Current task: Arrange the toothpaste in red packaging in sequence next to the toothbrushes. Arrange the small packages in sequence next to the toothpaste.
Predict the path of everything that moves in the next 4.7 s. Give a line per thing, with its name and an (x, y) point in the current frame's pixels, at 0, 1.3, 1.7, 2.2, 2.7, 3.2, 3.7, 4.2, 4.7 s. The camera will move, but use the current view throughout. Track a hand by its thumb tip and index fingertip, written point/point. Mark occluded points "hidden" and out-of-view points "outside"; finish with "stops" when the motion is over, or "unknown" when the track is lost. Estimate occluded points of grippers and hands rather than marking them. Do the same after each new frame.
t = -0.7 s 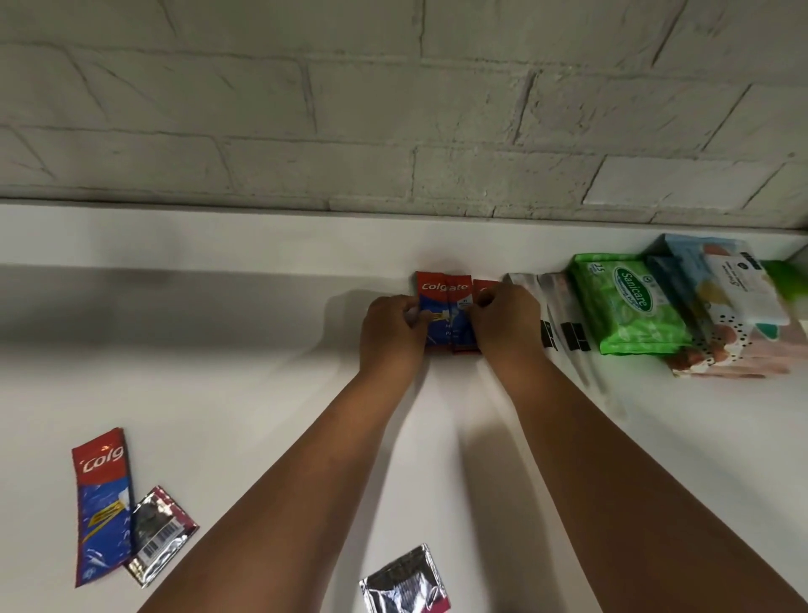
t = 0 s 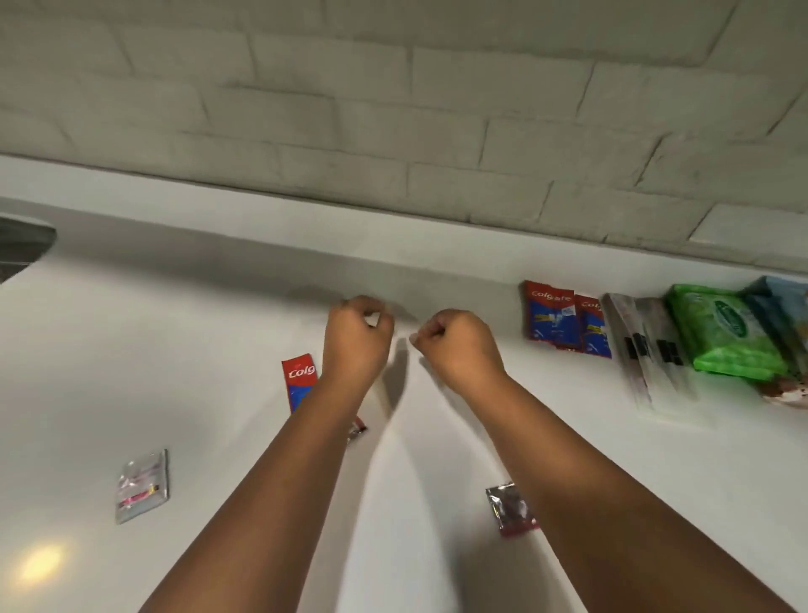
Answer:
red and blue Colgate toothpaste sachet: (302, 384) (364, 364) (507, 344) (543, 309) stops
left hand: (385, 310)/(384, 308) (351, 362)/(335, 354) (498, 350)/(491, 340) (544, 315)/(538, 307) (544, 319)/(536, 303) (545, 318)/(531, 306) (546, 313)/(531, 305) (546, 335)/(531, 320) (498, 444)/(498, 443)
right hand: (412, 334)/(421, 343) (373, 363)/(379, 375) (517, 354)/(516, 355) (615, 323)/(616, 324) (612, 326)/(608, 321) (594, 328)/(585, 328) (585, 317)/(585, 317) (551, 350)/(550, 345) (535, 478)/(535, 446)

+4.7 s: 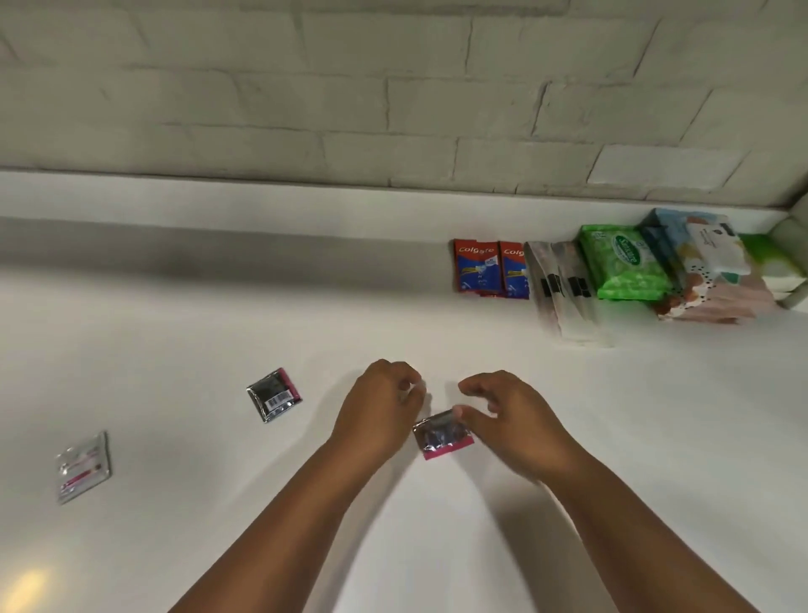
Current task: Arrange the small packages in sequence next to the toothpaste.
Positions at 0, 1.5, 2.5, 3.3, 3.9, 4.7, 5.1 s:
silver and gold sachet with pink edge: (443, 432) (495, 363) (525, 319) stops
white and silver Dove sachet: (274, 394) (274, 394) (274, 394) (274, 394) (275, 396) (339, 372) (467, 344)
left hand: (422, 382)/(424, 383) (471, 349)/(480, 347) (519, 322)/(518, 310) (393, 362)/(391, 352) (266, 419)/(275, 388) (332, 359)/(341, 348) (460, 351)/(452, 339)
right hand: (456, 407)/(459, 382) (560, 380)/(568, 356) (560, 343)/(563, 320) (440, 387)/(433, 367) (291, 405)/(278, 382) (354, 360)/(352, 351) (479, 353)/(479, 355)

